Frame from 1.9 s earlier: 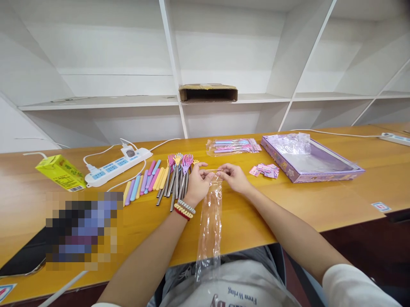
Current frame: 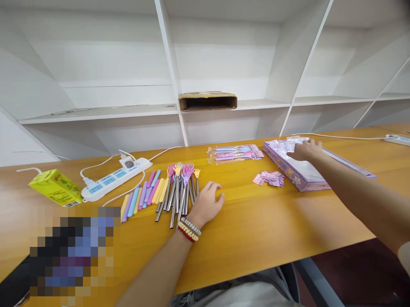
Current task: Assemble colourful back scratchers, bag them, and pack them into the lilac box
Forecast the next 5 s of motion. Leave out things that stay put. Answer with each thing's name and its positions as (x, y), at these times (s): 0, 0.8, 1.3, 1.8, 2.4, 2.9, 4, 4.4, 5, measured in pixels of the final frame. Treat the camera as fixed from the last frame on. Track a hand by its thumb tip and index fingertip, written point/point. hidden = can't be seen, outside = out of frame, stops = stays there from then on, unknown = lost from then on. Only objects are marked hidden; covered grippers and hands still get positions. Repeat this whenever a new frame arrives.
clear bag with pink label: hidden (229, 158) (234, 171) (241, 174) (241, 175) (241, 163) (243, 155) (234, 169) (233, 172)
pink-claw telescopic metal back scratcher: hidden hidden (243, 162) (247, 167) (245, 167) (234, 162) (206, 158) (207, 154) (228, 169)
pink handle grip: hidden hidden (230, 173) (231, 177) (225, 181) (211, 180) (186, 167) (189, 165) (206, 174)
left hand: (221, 194)/(222, 189) (221, 196)/(222, 194) (208, 182)/(207, 182) (210, 184)/(209, 182) (218, 189)/(219, 184) (208, 183)/(210, 183) (175, 171)/(178, 171) (180, 172)/(184, 174) (194, 175)/(197, 181)
right hand: (285, 151)/(295, 149) (243, 153)/(244, 152) (251, 159)/(244, 157) (249, 165)/(242, 162) (245, 167)/(239, 164) (245, 166)/(248, 152) (253, 164)/(260, 149) (244, 172)/(250, 157) (239, 170)/(237, 163)

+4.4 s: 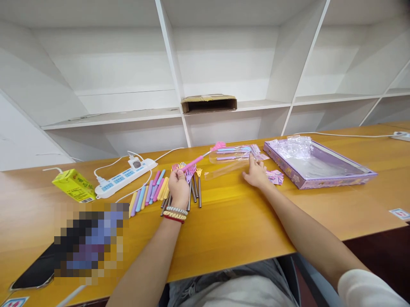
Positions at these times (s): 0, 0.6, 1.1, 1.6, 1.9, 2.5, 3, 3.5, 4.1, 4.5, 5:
pink-claw telescopic metal back scratcher: (208, 153) (228, 167) (236, 172) (234, 176) (236, 174) (290, 154) (259, 153) (248, 163) (222, 176) (236, 157) (232, 159)
pink handle grip: (191, 165) (207, 173) (223, 184) (221, 188) (224, 187) (197, 181) (176, 168) (182, 175) (207, 179) (166, 173) (148, 175)
left hand: (183, 171)/(187, 173) (196, 174)/(199, 179) (220, 184)/(219, 195) (226, 188)/(226, 189) (229, 188)/(227, 193) (207, 182)/(197, 186) (185, 165)/(179, 170) (182, 167)/(178, 179) (214, 181)/(205, 180) (168, 171)/(166, 176) (153, 172)/(149, 174)
right hand: (244, 171)/(250, 156) (238, 169)/(237, 162) (243, 161)/(241, 169) (238, 165)/(232, 177) (242, 161)/(237, 174) (382, 122)/(374, 131) (344, 132)/(342, 133) (303, 146)/(303, 148) (232, 170)/(230, 172) (302, 137)/(299, 142) (307, 142)/(307, 144)

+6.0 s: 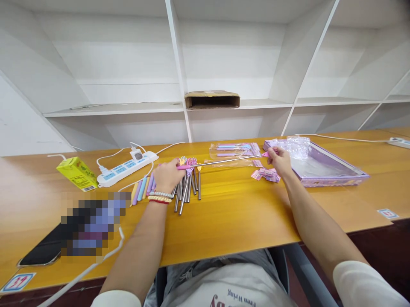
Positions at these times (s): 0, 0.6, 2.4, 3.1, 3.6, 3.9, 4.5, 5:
pink-claw telescopic metal back scratcher: (227, 160) (222, 170) (227, 157) (225, 161) (225, 167) (221, 176) (229, 176) (232, 174)
pink handle grip: (182, 167) (206, 171) (153, 169) (153, 172) (194, 171) (202, 175) (219, 181) (220, 183)
left hand: (183, 167)/(178, 167) (211, 173)/(204, 171) (150, 164)/(151, 171) (149, 166)/(149, 171) (200, 165)/(191, 176) (221, 179)/(207, 179) (220, 185)/(219, 184) (221, 187)/(222, 182)
right hand: (268, 148)/(269, 152) (238, 165)/(231, 168) (297, 144)/(295, 146) (317, 143)/(285, 144) (263, 152)/(244, 153) (237, 166)/(225, 164) (232, 168)/(236, 168) (237, 163)/(240, 167)

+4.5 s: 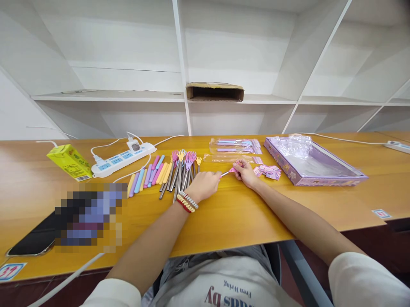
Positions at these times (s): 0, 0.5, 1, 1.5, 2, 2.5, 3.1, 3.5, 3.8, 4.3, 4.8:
pink-claw telescopic metal back scratcher: (229, 171) (232, 170) (242, 165) (239, 166) (233, 165) (233, 164) (241, 166) (245, 171) (248, 170) (250, 171) (254, 169)
pink handle grip: (218, 177) (219, 179) (225, 177) (225, 177) (225, 181) (225, 179) (229, 176) (234, 181) (235, 181) (235, 183) (237, 180)
left hand: (220, 180)/(218, 180) (220, 182)/(222, 178) (225, 181)/(217, 182) (226, 181)/(217, 182) (229, 190)/(223, 188) (227, 187)/(222, 184) (233, 183)/(229, 176) (237, 184)/(231, 182) (240, 182)/(234, 184) (248, 189)/(233, 196) (247, 185)/(232, 189)
right hand: (233, 164)/(236, 164) (238, 159)/(241, 163) (245, 157)/(242, 162) (237, 161)/(235, 166) (223, 173)/(225, 176) (227, 167)/(225, 176) (238, 164)/(243, 167) (237, 165)/(249, 170) (239, 163)/(251, 169) (243, 163)/(255, 170) (248, 159)/(259, 167)

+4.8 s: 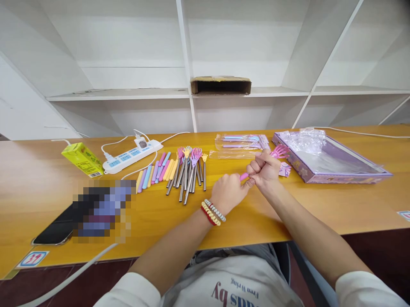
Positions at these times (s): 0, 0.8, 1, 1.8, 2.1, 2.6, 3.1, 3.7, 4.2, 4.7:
pink-claw telescopic metal back scratcher: (263, 165) (254, 169) (255, 170) (257, 162) (262, 162) (278, 155) (250, 169) (249, 169) (246, 160) (243, 166)
pink handle grip: (244, 177) (241, 179) (237, 180) (238, 176) (242, 179) (222, 187) (168, 155) (170, 162) (171, 168) (171, 168)
left hand: (254, 181)/(239, 186) (248, 183)/(240, 180) (252, 183)/(237, 184) (244, 176)/(242, 174) (250, 180)/(245, 181) (231, 180)/(233, 174) (172, 158)/(171, 155) (189, 154)/(186, 152) (235, 180)/(234, 180) (230, 176)/(225, 178)
right hand: (256, 155)/(268, 163) (249, 161)/(259, 169) (253, 157)/(263, 166) (243, 163)/(250, 169) (255, 156)/(262, 167) (286, 145)/(283, 158) (251, 151)/(252, 168) (247, 154)/(247, 166) (255, 150)/(244, 156) (260, 148)/(256, 152)

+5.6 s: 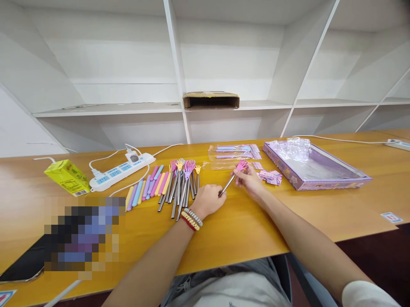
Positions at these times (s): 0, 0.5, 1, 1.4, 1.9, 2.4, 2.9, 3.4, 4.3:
pink-claw telescopic metal back scratcher: (231, 180) (195, 171) (192, 179) hidden hidden hidden hidden hidden hidden
left hand: (226, 192)/(221, 197) (197, 177)/(194, 177) (197, 182)/(191, 182) (215, 182)/(211, 181) (229, 176)/(232, 180) (208, 175)/(212, 193) (223, 180)/(231, 191) (215, 181)/(225, 188) (212, 185)/(215, 179)
right hand: (236, 171)/(238, 169) (228, 177)/(229, 174) (226, 184)/(226, 184) (237, 181)/(230, 177) (237, 180)/(234, 175) (211, 191)/(210, 196) (212, 206)/(215, 217) (208, 194)/(218, 215) (226, 185)/(224, 181)

